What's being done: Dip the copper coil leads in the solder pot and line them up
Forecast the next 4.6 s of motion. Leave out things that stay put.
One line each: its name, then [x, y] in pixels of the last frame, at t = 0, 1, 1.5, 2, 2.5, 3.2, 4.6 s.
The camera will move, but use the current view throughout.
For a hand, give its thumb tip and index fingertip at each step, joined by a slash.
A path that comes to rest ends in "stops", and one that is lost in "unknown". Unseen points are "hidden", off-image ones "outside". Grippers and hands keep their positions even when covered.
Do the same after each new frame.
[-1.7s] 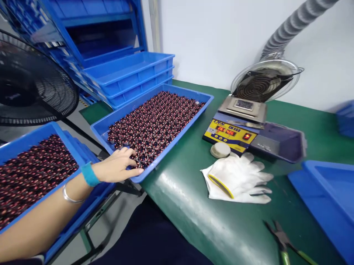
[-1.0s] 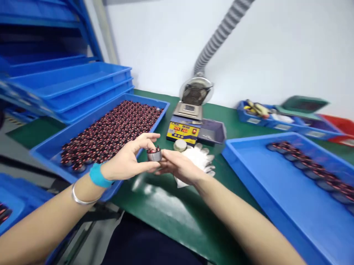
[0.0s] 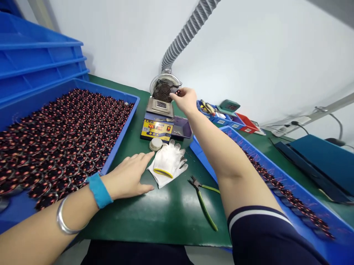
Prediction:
copper coil with metal rim: [179, 93] [148, 144] [149, 152] [156, 151] [181, 100] [173, 99] [206, 112]
left hand: [151, 184]/[154, 153] [146, 136]/[143, 137] [135, 127]/[131, 137] [154, 148]/[149, 143] [158, 178]/[160, 157] [156, 183]/[158, 157] [157, 186]/[158, 160]
right hand: [171, 92]/[174, 94] [141, 154]/[150, 138] [138, 161]/[150, 148] [146, 158]/[157, 147] [172, 97]/[176, 102] [166, 97]/[169, 100] [211, 110]/[203, 107]

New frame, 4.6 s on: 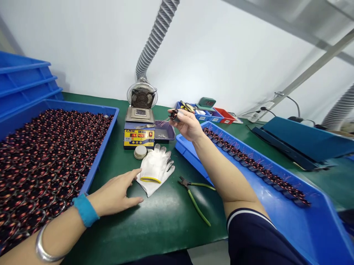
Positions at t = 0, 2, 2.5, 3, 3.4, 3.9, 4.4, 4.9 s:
copper coil with metal rim: hidden hidden [41, 245] [38, 233] [143, 165] [143, 170] [137, 179] [140, 176]
left hand: [142, 196]/[142, 169] [21, 241]/[15, 237] [35, 258]/[47, 250] [42, 235]/[33, 243] [145, 168]/[137, 169] [144, 166]/[147, 155] [139, 156]/[146, 157] [141, 175]/[137, 168]

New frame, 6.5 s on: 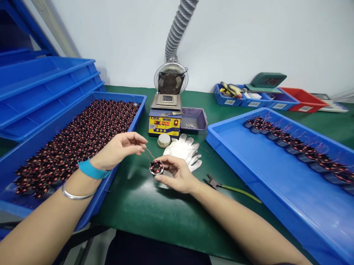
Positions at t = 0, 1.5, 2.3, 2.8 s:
copper coil with metal rim: [157, 168] [153, 176] [156, 172] [155, 172]
left hand: [146, 148]/[146, 142] [151, 164]/[143, 170] [158, 167]/[159, 162] [136, 129]/[137, 135]
right hand: [153, 180]/[153, 163] [152, 187]/[151, 172] [153, 182]/[154, 166] [151, 186]/[153, 169]

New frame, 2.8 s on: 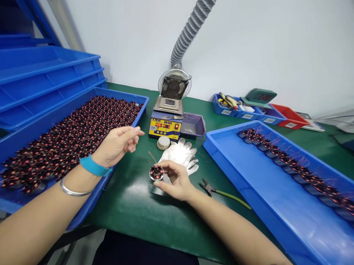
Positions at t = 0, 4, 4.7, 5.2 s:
copper coil with metal rim: hidden hidden [80, 187] [148, 156]
left hand: [144, 129]/[143, 135] [148, 168]/[151, 150] [78, 191]/[78, 192] [151, 159]/[144, 162]

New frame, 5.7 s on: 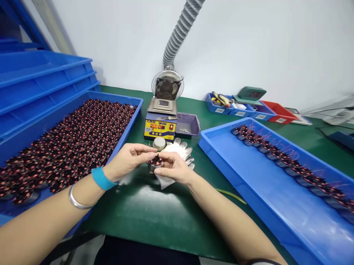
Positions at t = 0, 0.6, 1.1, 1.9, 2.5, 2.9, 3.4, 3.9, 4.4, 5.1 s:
copper coil with metal rim: [156, 163] [153, 166] [154, 166] [156, 167] [157, 164] [156, 162] [155, 175] [153, 185] [156, 178] [179, 96]
left hand: [158, 157]/[158, 152] [140, 136]/[137, 138] [149, 158]/[148, 153] [154, 156]/[151, 151] [153, 154]/[151, 147] [141, 140]/[138, 139] [149, 171]/[152, 166] [148, 152]/[140, 158] [142, 159]/[124, 166] [152, 184]/[149, 178]
right hand: [154, 174]/[149, 159] [153, 180]/[147, 160] [153, 180]/[147, 161] [158, 180]/[148, 163] [157, 178]/[150, 160] [154, 175]/[150, 157] [156, 189]/[147, 174] [156, 199]/[142, 181] [158, 194]/[146, 178] [175, 90]/[176, 95]

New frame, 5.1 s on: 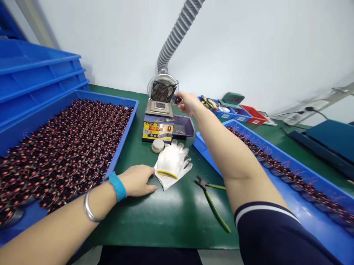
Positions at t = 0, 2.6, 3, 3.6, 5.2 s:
copper coil with metal rim: [178, 100] hidden [175, 96] [214, 121] hidden
left hand: [156, 186]/[152, 180] [157, 189]/[155, 179] [157, 189]/[155, 179] [157, 189]/[156, 178] [61, 215]/[56, 214]

